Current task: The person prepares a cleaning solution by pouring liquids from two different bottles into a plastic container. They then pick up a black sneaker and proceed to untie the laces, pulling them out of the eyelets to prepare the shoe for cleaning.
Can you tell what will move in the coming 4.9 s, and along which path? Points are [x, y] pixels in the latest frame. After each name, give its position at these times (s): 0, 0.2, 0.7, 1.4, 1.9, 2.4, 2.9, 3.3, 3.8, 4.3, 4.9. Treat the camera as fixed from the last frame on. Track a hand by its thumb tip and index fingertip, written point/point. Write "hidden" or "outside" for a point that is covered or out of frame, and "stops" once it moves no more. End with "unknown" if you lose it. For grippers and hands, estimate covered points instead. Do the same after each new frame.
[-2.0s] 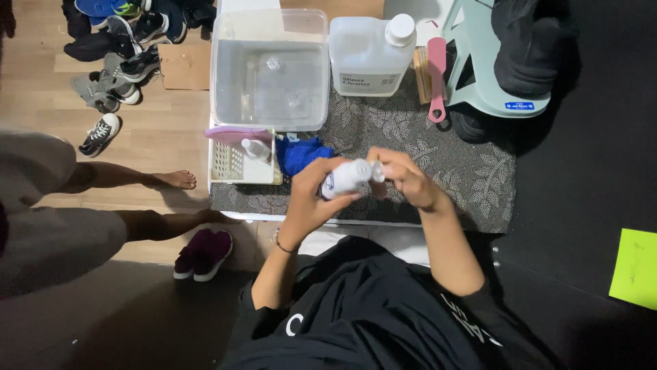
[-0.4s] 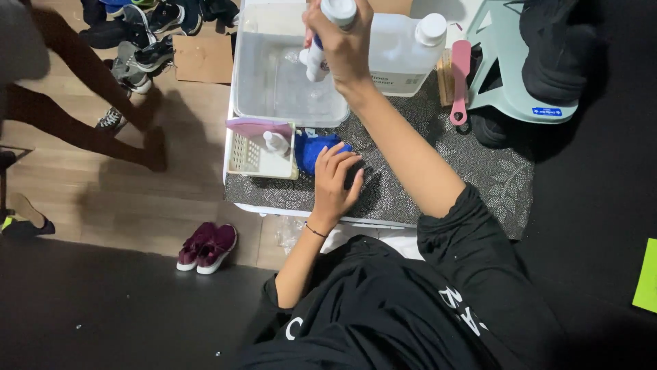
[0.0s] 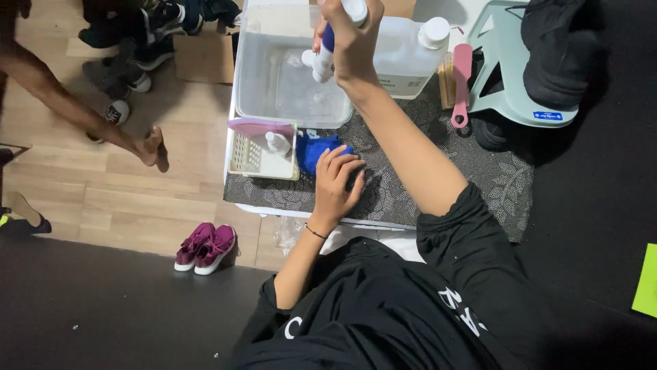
small white bottle with purple label: [334, 39] [335, 37] [336, 40] [337, 37] [340, 38] [340, 42] [329, 47] [308, 47] [267, 30] stops
left hand: [361, 172]/[362, 162] [361, 171]/[362, 163] [360, 172]/[361, 166] [360, 172]/[362, 167] [360, 172]/[362, 167] [360, 171]/[361, 168] [354, 161]/[347, 146] [322, 72]/[308, 41] [297, 22]/[281, 8] outside/[263, 19] outside/[263, 17]
right hand: [323, 5]/[329, 29] [324, 5]/[330, 25] [323, 8]/[328, 26] [327, 3]/[339, 12] [332, 1]/[347, 5] [317, 14]/[330, 18] [303, 21]/[315, 33] [288, 42]/[296, 29] [338, 8]/[328, 6] [335, 19]/[323, 16] [338, 22]/[326, 21]

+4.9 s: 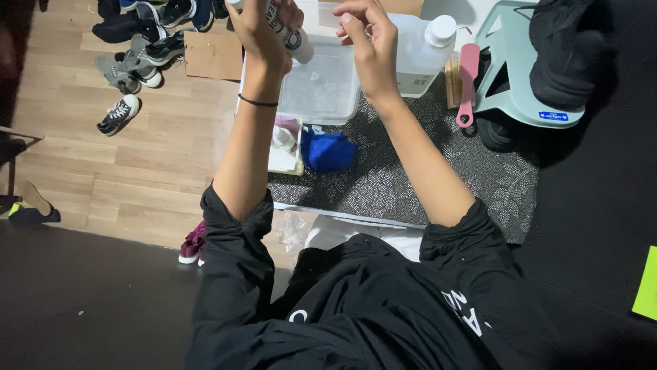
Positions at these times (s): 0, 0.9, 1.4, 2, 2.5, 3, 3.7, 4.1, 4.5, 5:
small white bottle with purple label: [277, 26] [281, 23] [289, 27] [280, 24] [277, 17] [256, 22] [244, 72] [266, 95] [297, 116] [226, 155]
left hand: outside/[272, 11] outside/[268, 10] outside/[286, 17] outside/[276, 7] outside/[272, 3] outside [225, 55]/[240, 65] [273, 104]/[281, 88] [291, 140]/[283, 105] [244, 158]/[220, 142]
right hand: [346, 16]/[334, 16] [345, 19]/[333, 19] [346, 20]/[334, 20] [344, 24]/[333, 26] [345, 25]/[335, 27] [342, 28]/[331, 26] [311, 70]/[296, 69] [311, 75]/[305, 70] [316, 99]/[313, 76] [375, 122]/[372, 106]

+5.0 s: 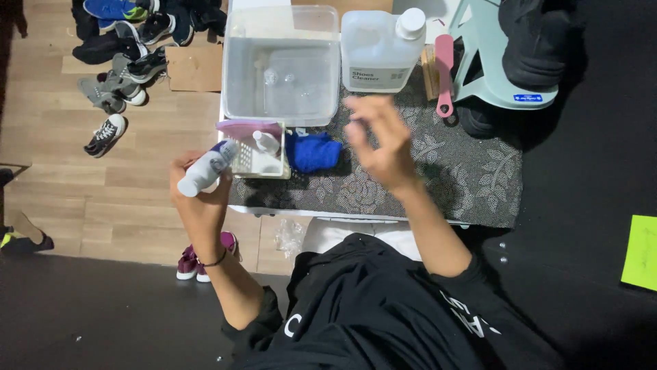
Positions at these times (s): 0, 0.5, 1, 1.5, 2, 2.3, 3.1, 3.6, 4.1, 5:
small white bottle with purple label: [208, 169] [233, 157] [235, 147] [229, 143] [228, 138] [235, 137] stops
black lace-up sneaker: [537, 37] [537, 37] [539, 34] [528, 41] [514, 93] [427, 141] [393, 152] stops
left hand: [228, 170]/[202, 156] [247, 165]/[224, 150] [251, 151]/[227, 137] [243, 148]/[224, 147] [244, 152]/[219, 138] [227, 155]/[182, 135] [390, 175]/[379, 159] [396, 177]/[374, 173] [391, 180]/[373, 156] [399, 156]/[394, 168]
right hand: [351, 123]/[346, 108] [443, 104]/[440, 96] [520, 50]/[578, 9] [551, 48]/[573, 44] [564, 119]/[594, 128] [468, 158]/[489, 161] [417, 187]/[420, 185] [407, 161]/[408, 149] [419, 151]/[416, 144] [415, 153]/[413, 147]

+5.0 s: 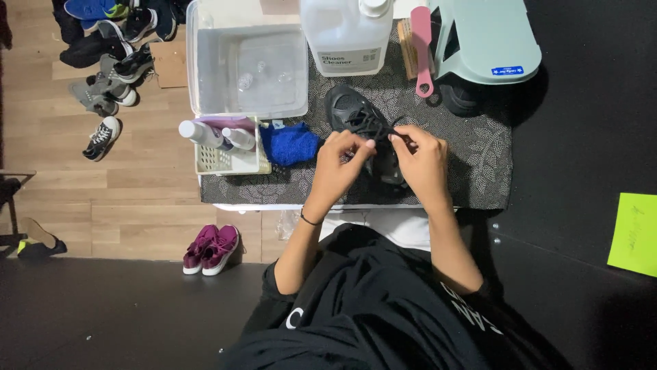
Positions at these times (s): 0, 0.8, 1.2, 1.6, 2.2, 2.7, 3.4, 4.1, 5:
left hand: [375, 142]/[372, 154] [368, 162]/[366, 175] [365, 146]/[353, 129] [373, 154]/[359, 134] [366, 150]/[366, 139] [365, 148]/[362, 140] [368, 157]/[370, 146] [370, 144]/[372, 128] [376, 136]/[370, 138]
right hand: [395, 136]/[393, 130] [395, 134]/[391, 131] [393, 134]/[390, 128] [387, 138]/[375, 133] [405, 119]/[390, 110] [378, 148]/[373, 142] [446, 109]/[440, 111] [393, 140]/[390, 122] [393, 139]/[395, 132]

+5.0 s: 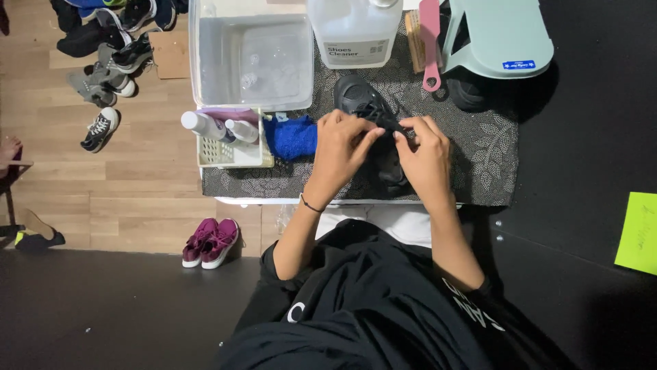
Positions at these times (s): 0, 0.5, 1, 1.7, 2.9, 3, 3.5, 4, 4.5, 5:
black lace-up sneaker: [374, 125] [375, 126] [374, 124] [374, 126] [398, 130] stops
left hand: [381, 131]/[375, 132] [373, 121]/[364, 111] [387, 129]/[374, 130] [365, 132]/[363, 126] [393, 130]/[393, 126] [391, 131]/[393, 123] [376, 134]/[384, 130] [373, 133]/[380, 129] stops
right hand: [397, 135]/[400, 127] [397, 133]/[398, 128] [400, 135]/[398, 130] [400, 132]/[402, 128] [388, 153]/[402, 144] [390, 152]/[401, 135] [394, 131]/[397, 130] [423, 117]/[425, 119] [389, 134]/[388, 125] [438, 116]/[435, 116]

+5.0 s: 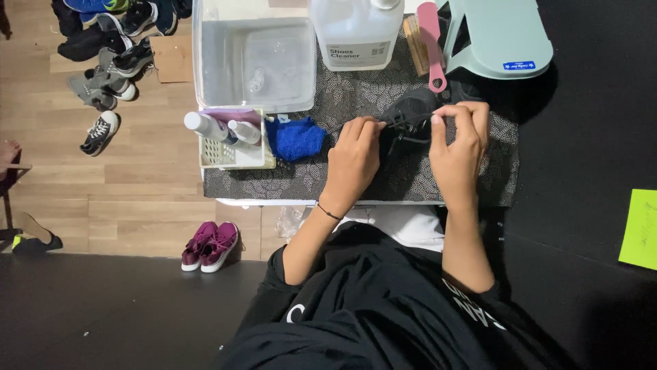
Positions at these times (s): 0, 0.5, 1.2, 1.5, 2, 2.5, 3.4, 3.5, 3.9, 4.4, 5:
left hand: [375, 131]/[380, 131] [375, 135]/[380, 134] [371, 134]/[378, 129] [371, 132]/[378, 129] [370, 128]/[378, 122] [397, 137]/[401, 130] [366, 115]/[375, 107] [379, 121]/[396, 113] [395, 137]/[398, 133] [385, 124]/[393, 120] [393, 142]/[400, 129]
right hand: [440, 115]/[437, 116] [395, 131]/[396, 131] [497, 113]/[486, 124] [452, 122]/[461, 107] [390, 148]/[404, 156] [402, 153]/[409, 160] [408, 154]/[415, 169] stops

